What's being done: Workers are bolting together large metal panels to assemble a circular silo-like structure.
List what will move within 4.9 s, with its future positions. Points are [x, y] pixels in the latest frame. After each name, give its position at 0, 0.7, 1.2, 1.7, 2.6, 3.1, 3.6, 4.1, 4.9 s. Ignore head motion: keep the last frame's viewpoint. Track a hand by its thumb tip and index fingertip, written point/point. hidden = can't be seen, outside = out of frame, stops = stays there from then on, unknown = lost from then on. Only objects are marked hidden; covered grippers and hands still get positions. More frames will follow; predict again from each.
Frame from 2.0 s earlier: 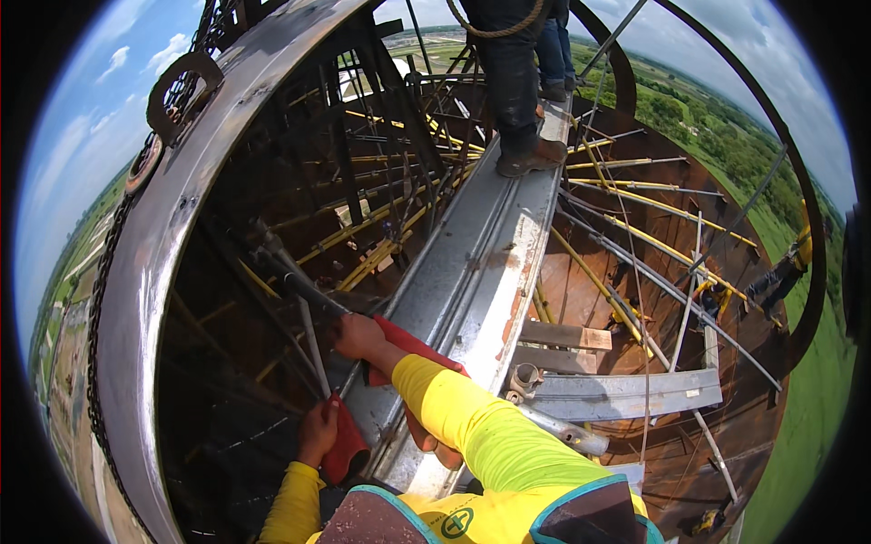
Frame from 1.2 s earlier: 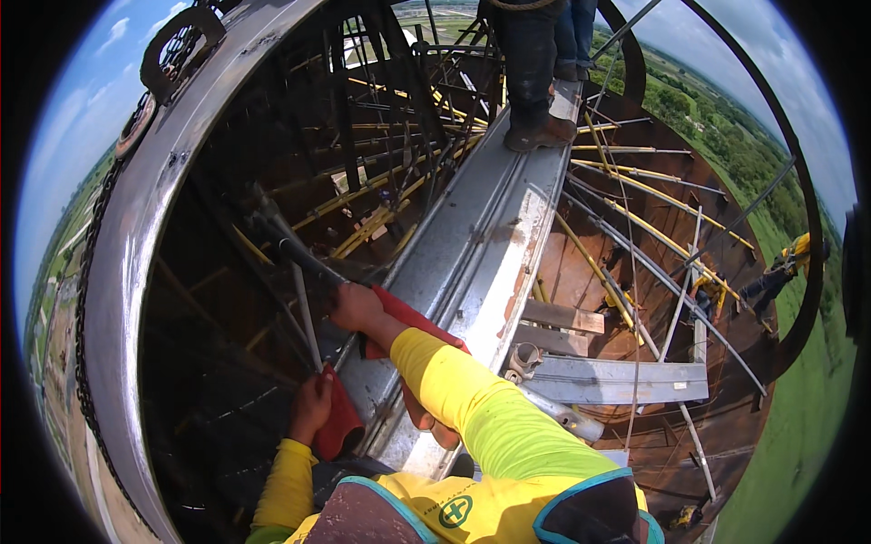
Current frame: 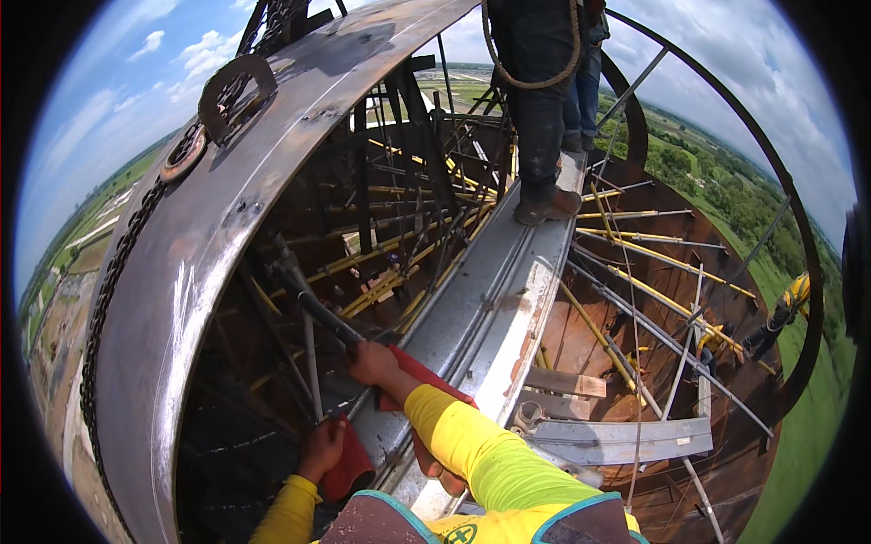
right hand: [347, 358]/[352, 358] [346, 355]/[354, 357] [349, 363]/[355, 362] [349, 355]/[355, 356] [351, 356]/[359, 356] [348, 359]/[353, 358] [340, 352]/[343, 349] [355, 314]/[355, 316] outside

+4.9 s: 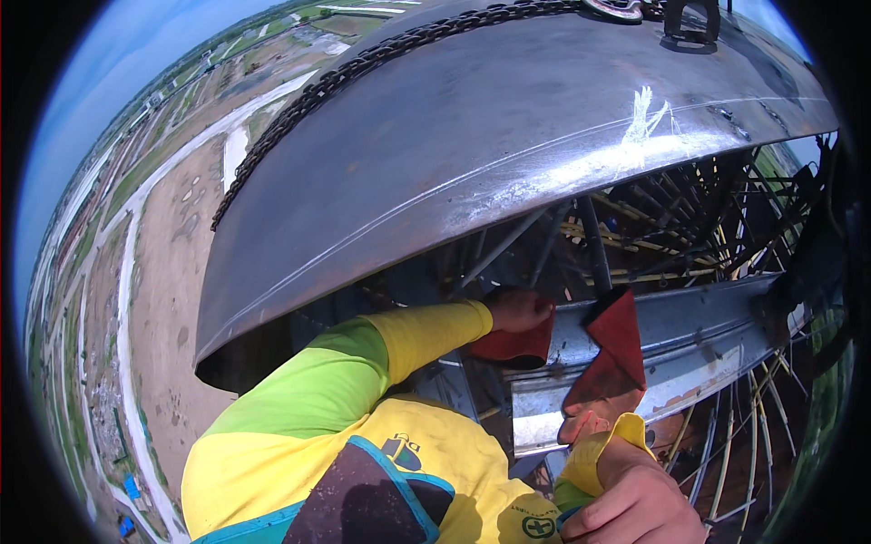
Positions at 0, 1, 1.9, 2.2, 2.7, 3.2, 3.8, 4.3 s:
right hand: outside outside outside/[373, 539] [466, 535]/[397, 520] outside/[470, 542] outside/[434, 528] outside outside

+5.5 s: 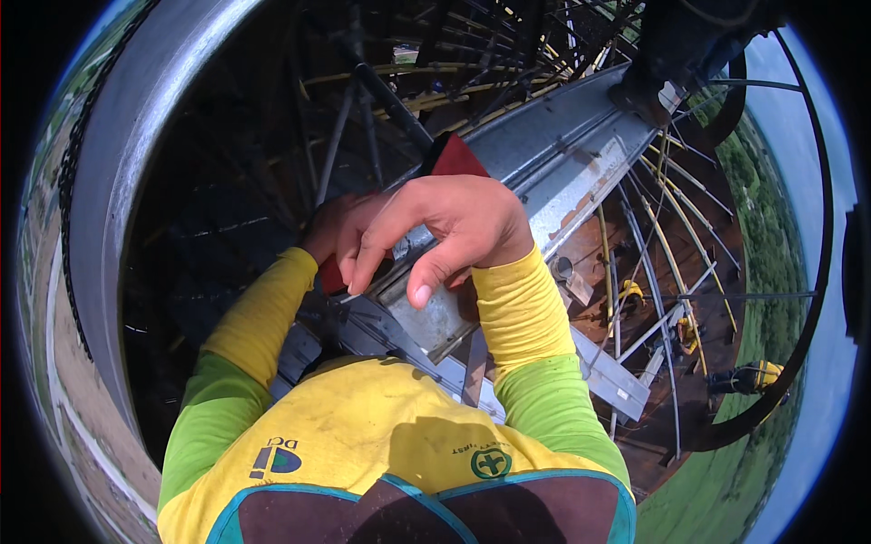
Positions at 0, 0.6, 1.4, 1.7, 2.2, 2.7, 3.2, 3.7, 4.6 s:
right hand: [420, 311]/[356, 291] [385, 150]/[384, 143] [379, 172]/[383, 165] [377, 167]/[382, 167] [376, 173]/[379, 170] stops

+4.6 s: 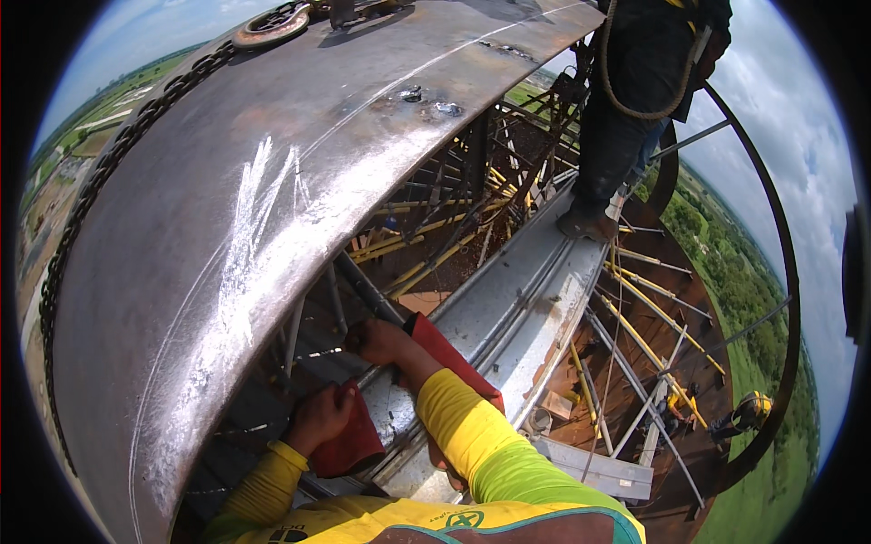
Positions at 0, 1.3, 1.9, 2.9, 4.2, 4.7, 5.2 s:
left hand: [352, 392]/[338, 398] [352, 392]/[339, 398] [351, 393]/[338, 398] [351, 394]/[339, 398] [321, 384]/[314, 385] [323, 384]/[315, 381] [329, 383]/[318, 381]
right hand: [347, 348]/[349, 344] [347, 347]/[350, 342] [356, 346]/[349, 344] [352, 347]/[350, 344] [338, 342]/[340, 328] stops

